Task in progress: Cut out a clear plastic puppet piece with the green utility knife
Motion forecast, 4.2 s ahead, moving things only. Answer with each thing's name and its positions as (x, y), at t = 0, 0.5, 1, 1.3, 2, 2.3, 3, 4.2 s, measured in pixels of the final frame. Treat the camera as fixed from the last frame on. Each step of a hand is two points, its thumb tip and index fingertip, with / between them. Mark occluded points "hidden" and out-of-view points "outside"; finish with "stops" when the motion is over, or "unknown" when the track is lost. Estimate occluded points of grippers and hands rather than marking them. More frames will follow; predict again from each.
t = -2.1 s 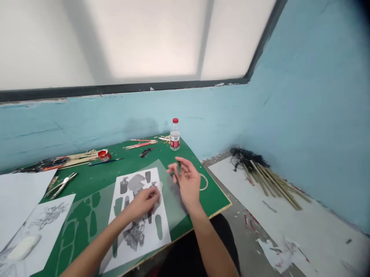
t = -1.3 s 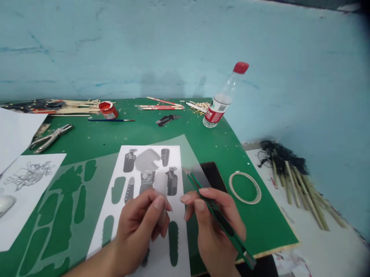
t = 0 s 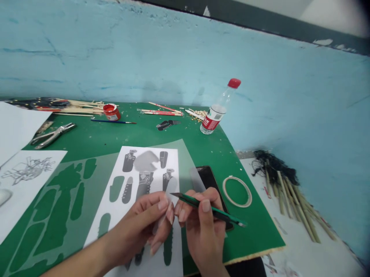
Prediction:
green utility knife: (209, 209) (205, 206) (200, 206) (199, 207) (199, 206) (199, 207) (199, 207) (199, 212)
right hand: (206, 196)/(196, 212) (200, 192)/(191, 213) (200, 194)/(191, 213) (198, 195)/(188, 215) (200, 195)/(186, 216) (200, 196)/(188, 215) (200, 197)/(185, 215) (199, 198)/(190, 217)

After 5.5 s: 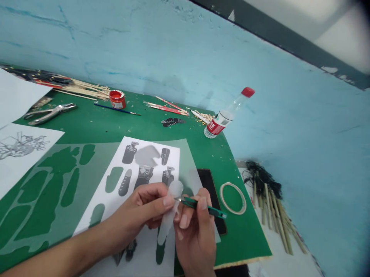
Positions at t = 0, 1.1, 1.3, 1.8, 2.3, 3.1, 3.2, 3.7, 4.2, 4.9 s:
clear plastic puppet piece: (170, 209) (169, 204) (169, 204) (169, 202) (169, 202) (169, 202) (169, 202) (169, 202) (168, 197) (168, 198)
left hand: (177, 198)/(161, 215) (173, 190)/(165, 207) (173, 189)/(165, 207) (174, 188)/(166, 206) (173, 188)/(167, 207) (173, 188)/(167, 207) (173, 187)/(166, 206) (177, 187)/(162, 205) (172, 182)/(161, 203) (171, 184)/(162, 204)
right hand: (204, 197)/(194, 214) (202, 199)/(190, 213) (202, 199)/(190, 211) (199, 198)/(190, 209) (200, 198)/(189, 212) (199, 198)/(189, 213) (199, 199)/(188, 214) (211, 194)/(199, 206) (206, 202)/(195, 213) (202, 197)/(192, 211)

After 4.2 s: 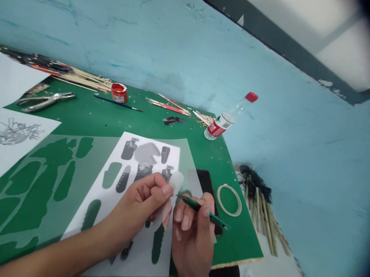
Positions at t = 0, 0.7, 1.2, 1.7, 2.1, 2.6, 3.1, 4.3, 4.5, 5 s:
green utility knife: (200, 210) (199, 207) (196, 206) (199, 218) (198, 220) (198, 219) (197, 218) (195, 216) stops
left hand: (176, 180)/(162, 201) (175, 182)/(162, 203) (174, 184)/(167, 203) (177, 186)/(170, 203) (178, 186)/(166, 208) (176, 185)/(165, 207) (176, 183)/(165, 206) (176, 181)/(168, 203) stops
right hand: (210, 202)/(197, 214) (205, 197)/(194, 211) (201, 198)/(188, 211) (206, 209)/(188, 224) (206, 210)/(188, 226) (205, 207)/(188, 223) (198, 207)/(184, 224) (200, 204)/(183, 224) stops

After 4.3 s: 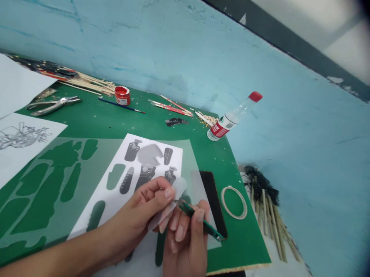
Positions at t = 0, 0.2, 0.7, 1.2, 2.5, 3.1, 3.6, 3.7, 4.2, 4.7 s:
green utility knife: (198, 219) (198, 219) (197, 219) (211, 210) (197, 214) (194, 215) (195, 217) stops
right hand: (203, 206)/(187, 227) (201, 207)/(186, 226) (202, 206)/(187, 226) (216, 201)/(207, 208) (203, 203)/(189, 222) (202, 205)/(185, 224) (204, 205)/(185, 225) (203, 205)/(184, 226) stops

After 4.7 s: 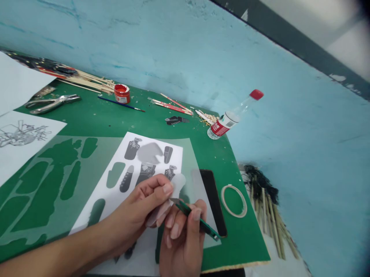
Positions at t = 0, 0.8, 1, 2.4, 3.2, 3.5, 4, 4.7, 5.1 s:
green utility knife: (195, 217) (194, 217) (194, 217) (201, 212) (201, 223) (201, 222) (202, 217) (200, 227) (203, 227)
clear plastic puppet piece: (169, 199) (169, 199) (169, 199) (172, 199) (177, 205) stops
left hand: (177, 182)/(165, 204) (177, 182)/(168, 202) (177, 181)/(167, 202) (181, 181)/(166, 201) (190, 201)/(178, 214) (190, 208)/(178, 219) (179, 201)/(176, 218) (173, 205)/(169, 224) (175, 206)/(168, 227)
right hand: (201, 205)/(185, 225) (199, 206)/(184, 224) (198, 205)/(182, 226) (208, 199)/(196, 221) (201, 200)/(196, 223) (200, 201)/(195, 224) (199, 195)/(196, 216) (177, 210)/(173, 224) (184, 211)/(177, 223)

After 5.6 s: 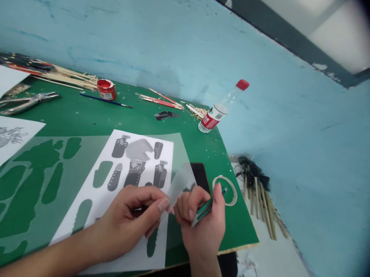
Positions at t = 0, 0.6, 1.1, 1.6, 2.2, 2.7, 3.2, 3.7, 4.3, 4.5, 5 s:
green utility knife: (208, 207) (197, 207) (195, 209) (195, 210) (196, 215) (196, 216) (195, 217) (195, 218) (195, 220) (195, 223) (195, 225)
left hand: (168, 199)/(166, 221) (175, 192)/(167, 214) (172, 194)/(167, 217) (171, 198)/(170, 222) (173, 199)/(174, 223) (171, 193)/(169, 219) (172, 195)/(165, 220) (169, 196)/(162, 220) stops
right hand: (221, 178)/(194, 216) (200, 186)/(176, 210) (197, 188)/(174, 214) (199, 190)/(174, 216) (198, 193)/(170, 216) (197, 195)/(170, 217) (198, 194)/(171, 219) (194, 194)/(171, 224) (194, 195)/(171, 224) (194, 197)/(170, 226) (194, 200)/(170, 228)

